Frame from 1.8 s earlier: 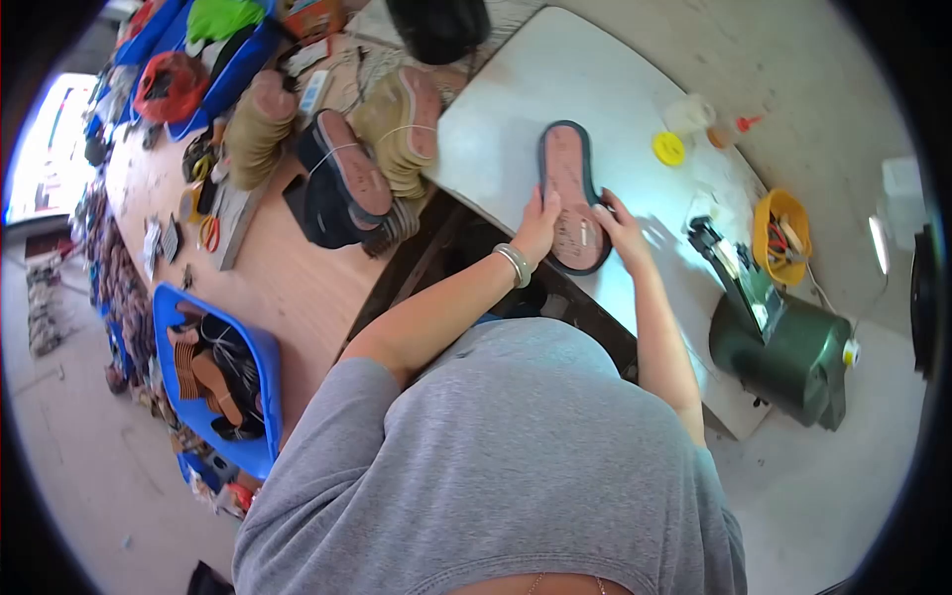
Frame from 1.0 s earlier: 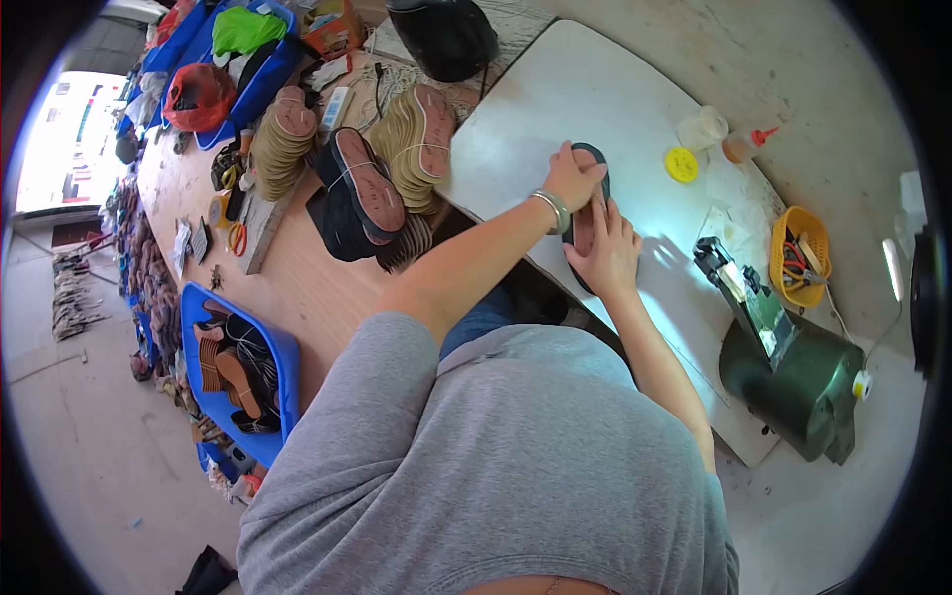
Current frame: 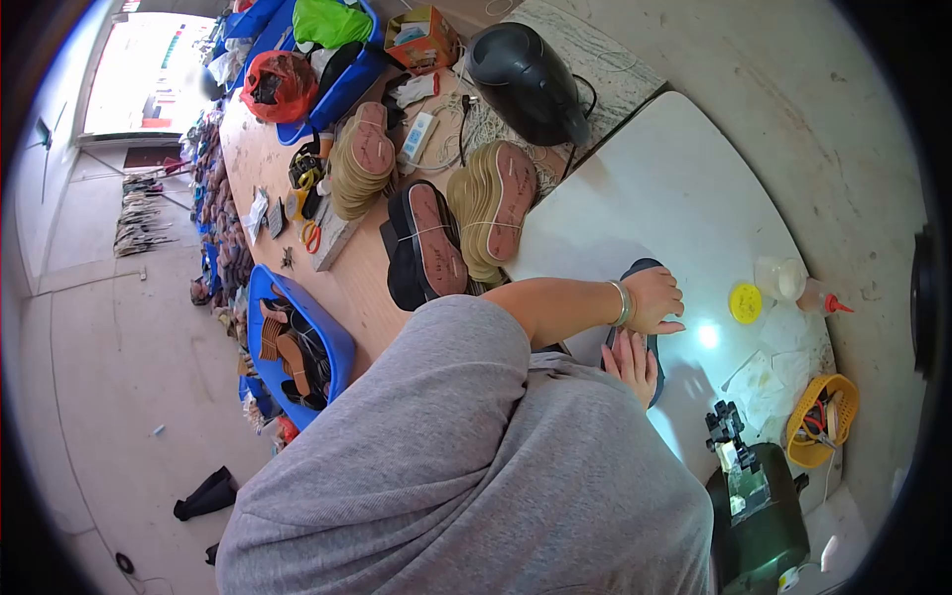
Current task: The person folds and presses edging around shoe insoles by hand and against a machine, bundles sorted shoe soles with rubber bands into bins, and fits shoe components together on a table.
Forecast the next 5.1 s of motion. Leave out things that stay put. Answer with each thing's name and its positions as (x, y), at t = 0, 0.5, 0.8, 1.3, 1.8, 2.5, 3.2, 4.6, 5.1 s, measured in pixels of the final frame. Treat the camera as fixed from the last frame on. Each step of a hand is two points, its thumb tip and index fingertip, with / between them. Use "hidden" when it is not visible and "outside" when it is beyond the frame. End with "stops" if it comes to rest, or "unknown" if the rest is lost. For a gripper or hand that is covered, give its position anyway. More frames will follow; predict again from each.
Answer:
pink insole with black edging: (637, 330) (637, 330) (646, 330) (673, 382) (643, 407) (668, 403) (664, 398) (675, 395) (679, 394)
left hand: (679, 324)/(674, 311) (673, 323)/(680, 308) (624, 335)/(622, 314) (654, 405)/(659, 393) (573, 461)/(588, 453) (625, 466)/(644, 452) (624, 452)/(640, 440) (634, 450)/(641, 434) (640, 448)/(641, 428)
right hand: (601, 363)/(608, 343) (591, 382)/(593, 364) (601, 395)/(614, 372) (615, 437)/(656, 436) (600, 455)/(606, 437) (635, 466)/(659, 453) (633, 454)/(649, 439) (638, 453)/(660, 442) (642, 451)/(667, 441)

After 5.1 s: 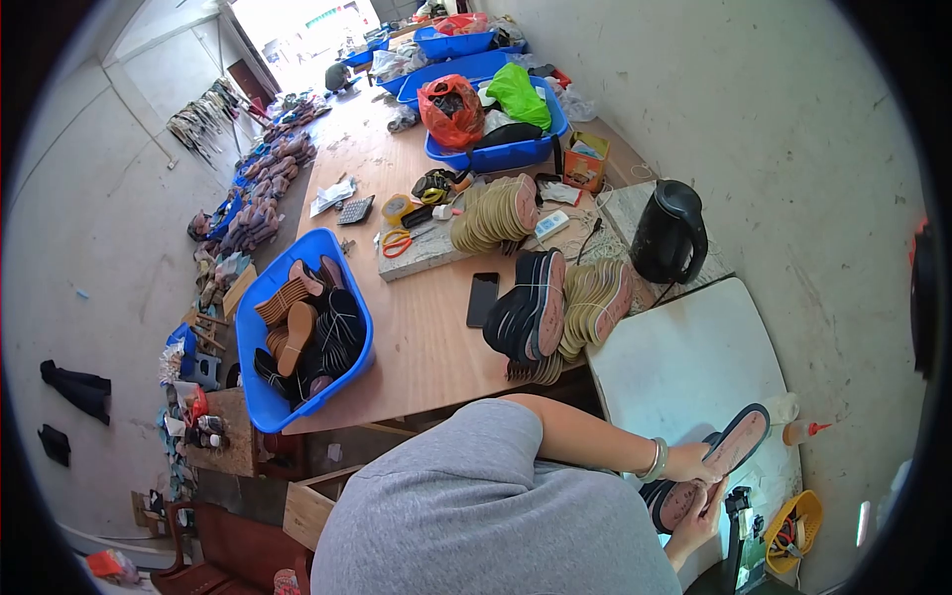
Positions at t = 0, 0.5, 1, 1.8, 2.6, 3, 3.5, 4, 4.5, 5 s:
pink insole with black edging: (716, 464) (724, 470) (720, 464) (695, 456) (750, 470) (762, 477) (767, 469) (766, 450) (748, 454) (734, 481)
left hand: (712, 477)/(704, 470) (722, 486)/(722, 464) (723, 473)/(719, 455) (698, 467)/(692, 453) (749, 473)/(744, 473) (766, 472)/(768, 468) (776, 463)/(768, 460) (767, 469)/(769, 467) (759, 466)/(763, 461) (761, 469)/(765, 453)
right hand: (701, 494)/(724, 480) (713, 500)/(735, 488) (715, 486)/(733, 473) (688, 483)/(708, 468) (738, 491)/(755, 483) (755, 494)/(767, 491) (742, 492)/(739, 483) (760, 487)/(750, 486) (764, 492)/(749, 500) (730, 495)/(716, 498)

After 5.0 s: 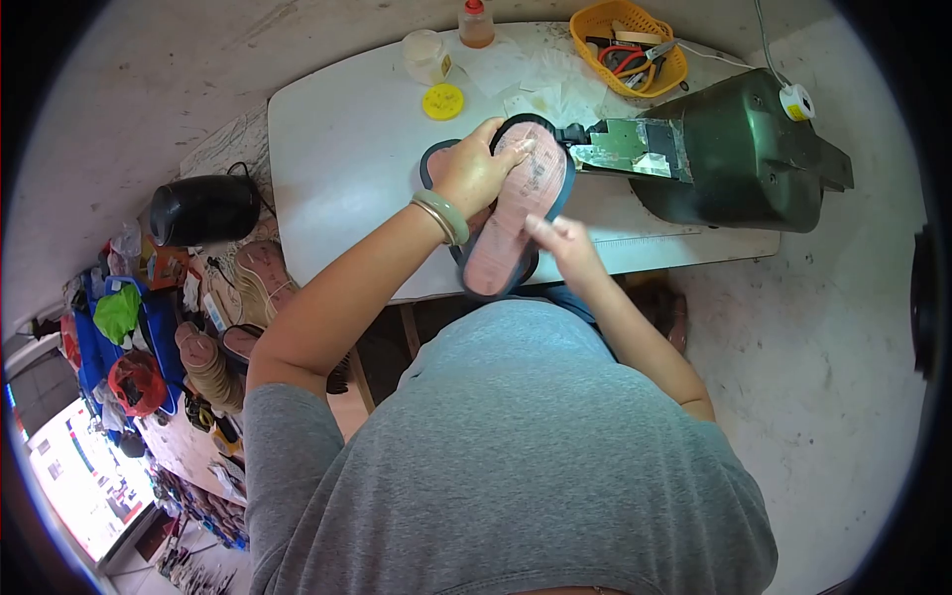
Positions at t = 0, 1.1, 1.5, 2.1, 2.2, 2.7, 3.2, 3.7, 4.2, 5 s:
pink insole with black edging: (516, 205) (581, 164) (579, 148) (498, 176) (485, 190) (531, 225) (557, 186) (515, 165) (424, 183) (424, 263)
left hand: (517, 154)/(500, 128) (549, 120)/(500, 99) (603, 193)/(593, 151) (548, 148)/(543, 140) (538, 148)/(534, 138) (538, 156)/(517, 136) (531, 124)/(507, 115) (490, 93)/(496, 95) (396, 215)/(398, 194) (370, 265)/(358, 229)
right hand: (534, 221)/(530, 240) (600, 244)/(581, 247) (598, 203)/(580, 204) (580, 166)/(573, 187) (569, 165)/(564, 187) (551, 220)/(539, 224) (591, 222)/(579, 212) (535, 214)/(524, 206) (435, 201)/(422, 190) (383, 269)/(379, 254)

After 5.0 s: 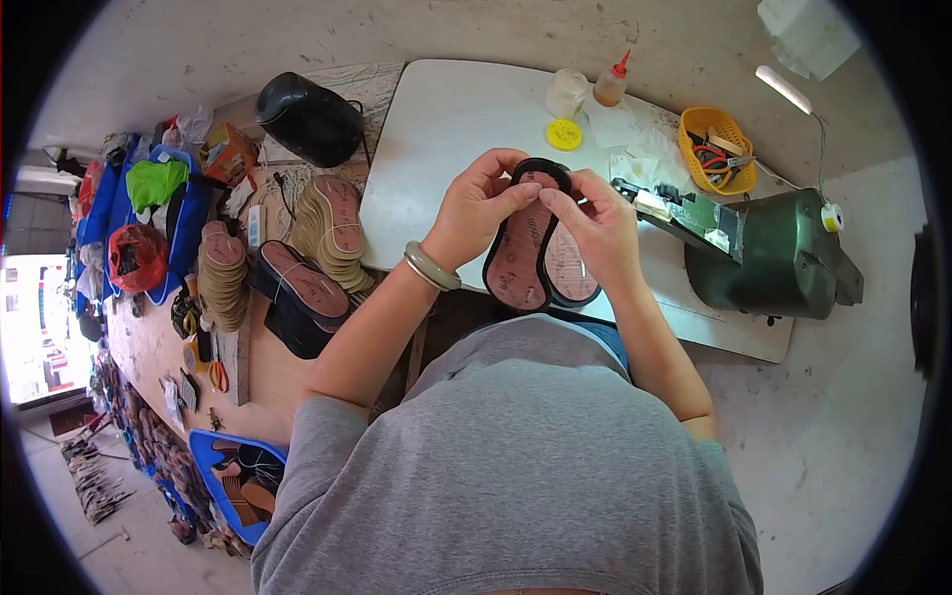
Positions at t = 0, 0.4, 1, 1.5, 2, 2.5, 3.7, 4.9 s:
pink insole with black edging: (525, 238) (512, 244) (495, 205) stops
pink insole with black edging: (567, 253) (567, 253) (578, 236) (587, 230) (626, 198) (619, 183) (593, 223) (634, 200)
left hand: (532, 194)/(534, 163) (496, 236)/(484, 220) (556, 259)/(550, 245) (598, 246)/(581, 255) (641, 176)/(634, 168) (631, 150)/(616, 145) (632, 183)/(619, 163) (636, 147)/(603, 109)
right hand: (551, 196)/(548, 186) (543, 219)/(543, 205) (570, 295)/(581, 253) (602, 255)/(598, 249) (653, 208)/(665, 185) (635, 223)/(623, 223) (654, 209)/(640, 227) (654, 233)/(636, 240)

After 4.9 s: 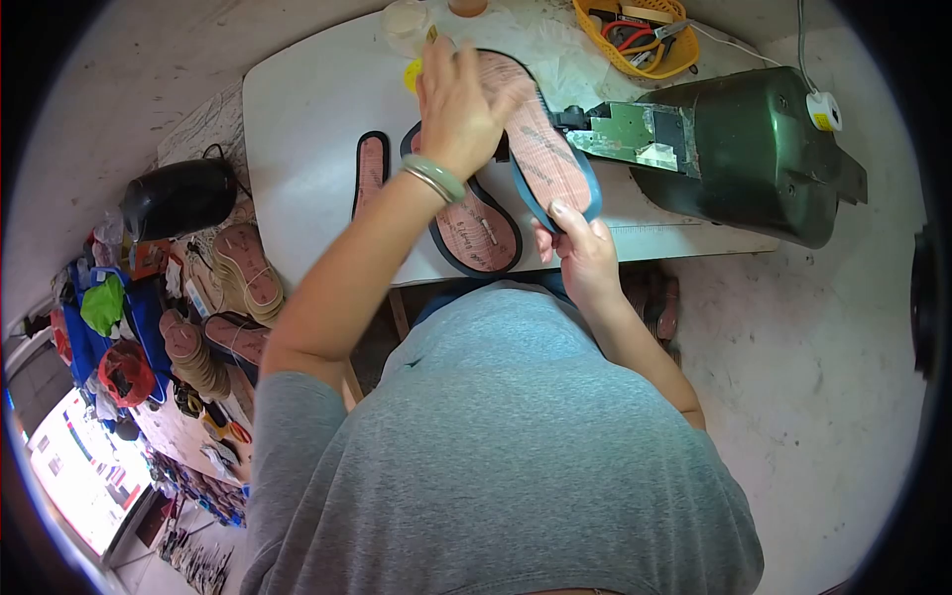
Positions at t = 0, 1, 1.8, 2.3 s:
pink insole with black edging: (535, 138) (462, 158) (544, 199) (537, 146)
left hand: (509, 76)/(442, 45) (516, 129)/(514, 115) (533, 130)/(503, 98) (519, 75)/(490, 53)
right hand: (557, 206)/(535, 220) (558, 149)/(542, 171) (571, 247)/(561, 228) (575, 182)/(563, 169)

